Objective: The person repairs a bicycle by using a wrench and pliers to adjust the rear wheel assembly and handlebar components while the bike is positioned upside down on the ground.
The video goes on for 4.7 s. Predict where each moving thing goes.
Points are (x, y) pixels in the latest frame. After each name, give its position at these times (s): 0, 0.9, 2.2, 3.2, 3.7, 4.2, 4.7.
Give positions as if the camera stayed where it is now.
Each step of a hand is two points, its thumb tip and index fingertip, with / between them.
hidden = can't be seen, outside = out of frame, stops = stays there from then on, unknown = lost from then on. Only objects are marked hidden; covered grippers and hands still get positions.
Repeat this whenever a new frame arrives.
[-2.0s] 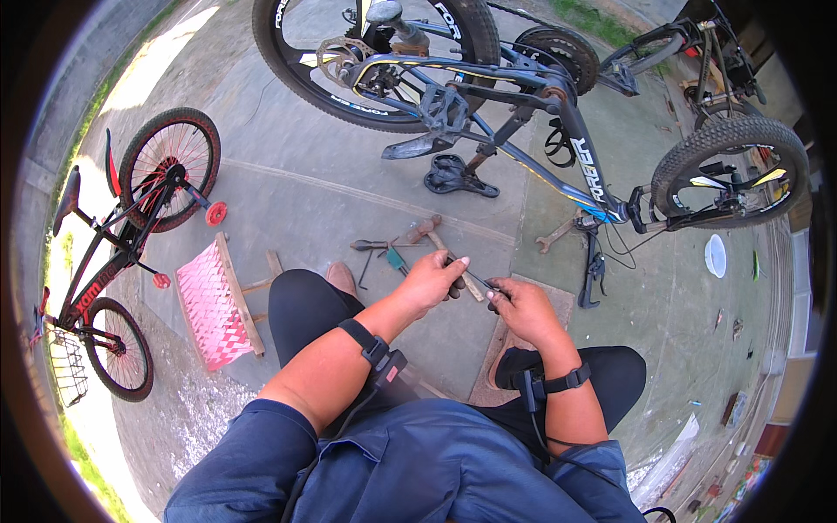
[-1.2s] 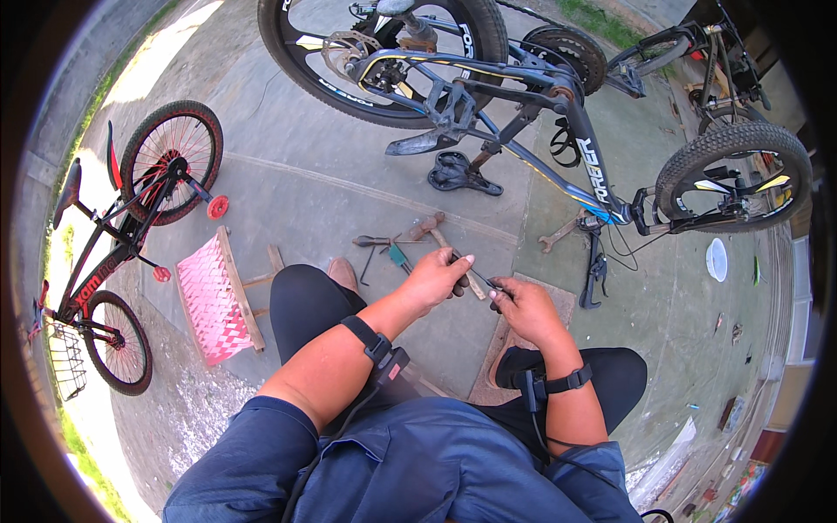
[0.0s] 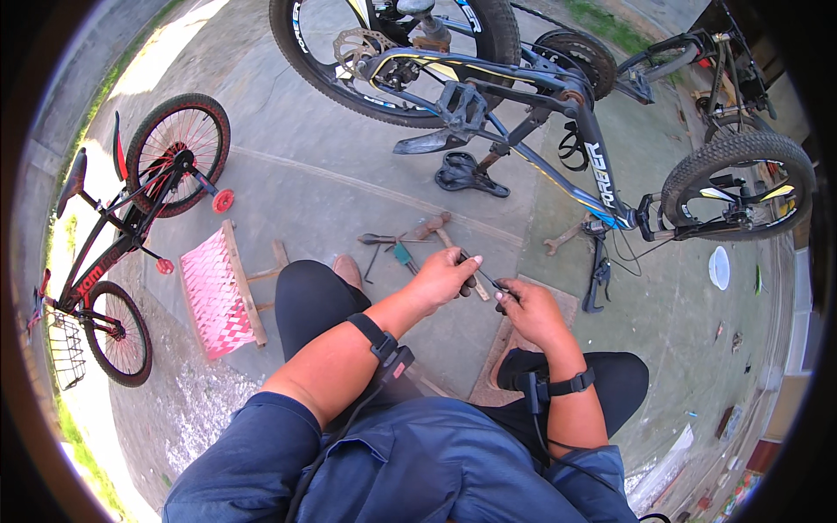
right hand: (500, 297)/(500, 287) (505, 299)/(499, 288) (501, 307)/(497, 294) (489, 303)/(488, 290) (486, 308)/(487, 289) stops

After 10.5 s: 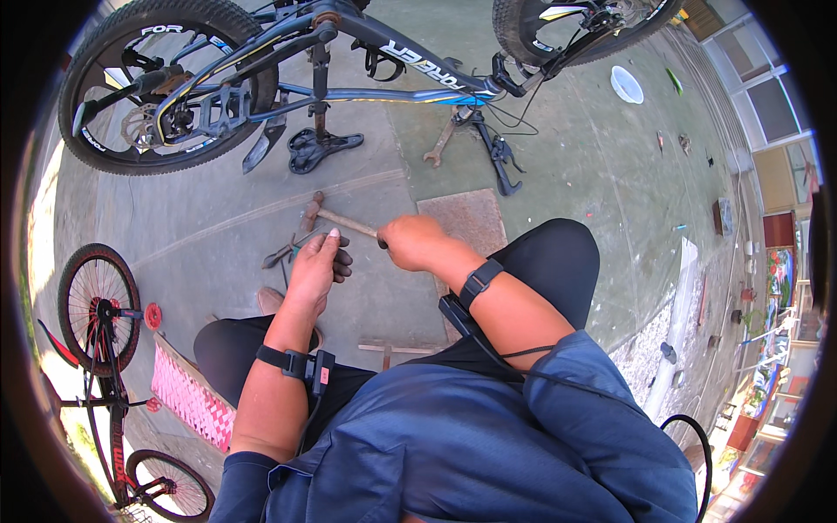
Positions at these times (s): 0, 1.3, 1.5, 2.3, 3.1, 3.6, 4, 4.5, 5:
blue-grey Forever mountain bike: (365, 39) (365, 39) (365, 39) (365, 39) (370, 75) (368, 73) (362, 67) (358, 31) (362, 43)
left hand: (334, 230)/(345, 246) (316, 167)/(322, 180) (343, 138)/(346, 152) (350, 108)/(353, 131) (328, 135)/(330, 136) (332, 126)/(336, 127) (329, 121)/(339, 117) (348, 126)/(349, 126) (353, 132)/(357, 132)
right hand: (400, 249)/(391, 247) (507, 162)/(507, 154) (492, 138)/(490, 127) (508, 111)/(502, 92) (419, 94)/(412, 78) (421, 94)/(414, 80) (422, 95)/(418, 82) (431, 77)/(426, 73) (425, 85)/(422, 89)

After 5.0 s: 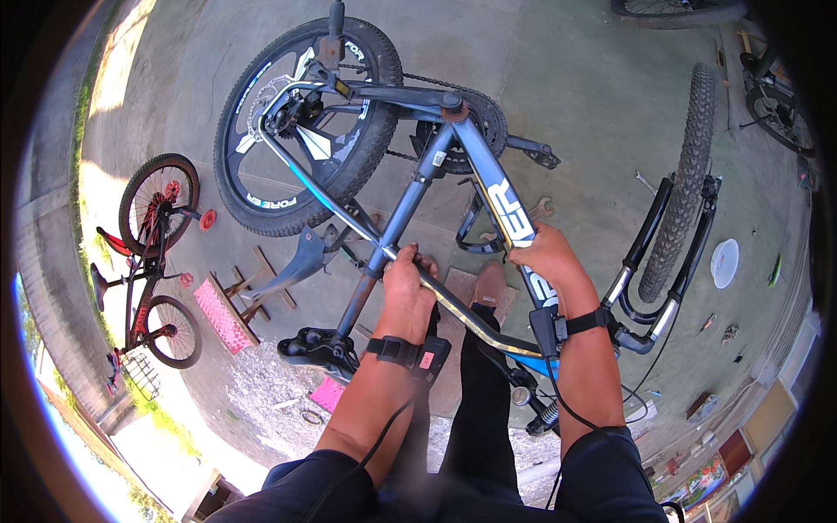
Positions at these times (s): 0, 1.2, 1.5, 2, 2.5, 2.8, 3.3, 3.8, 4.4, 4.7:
blue-grey Forever mountain bike: (464, 177) (469, 257) (478, 271) (522, 276) (503, 161) (668, 60) hidden hidden hidden hidden
left hand: (416, 246)/(418, 251) (444, 250)/(452, 254) (440, 237)/(449, 234) (427, 162)/(440, 151) (371, 88)/(390, 86) (414, 140)/(432, 129) (515, 57)/(421, 1) (433, 7)/outside (383, 50)/outside (353, 67)/outside
right hand: (512, 251)/(516, 234) (515, 464)/(521, 441) (475, 509)/(471, 482) (459, 479)/(475, 437) (495, 424)/(503, 388) (542, 388)/(536, 337) (483, 184)/(472, 99) (749, 47)/(699, 24) unknown

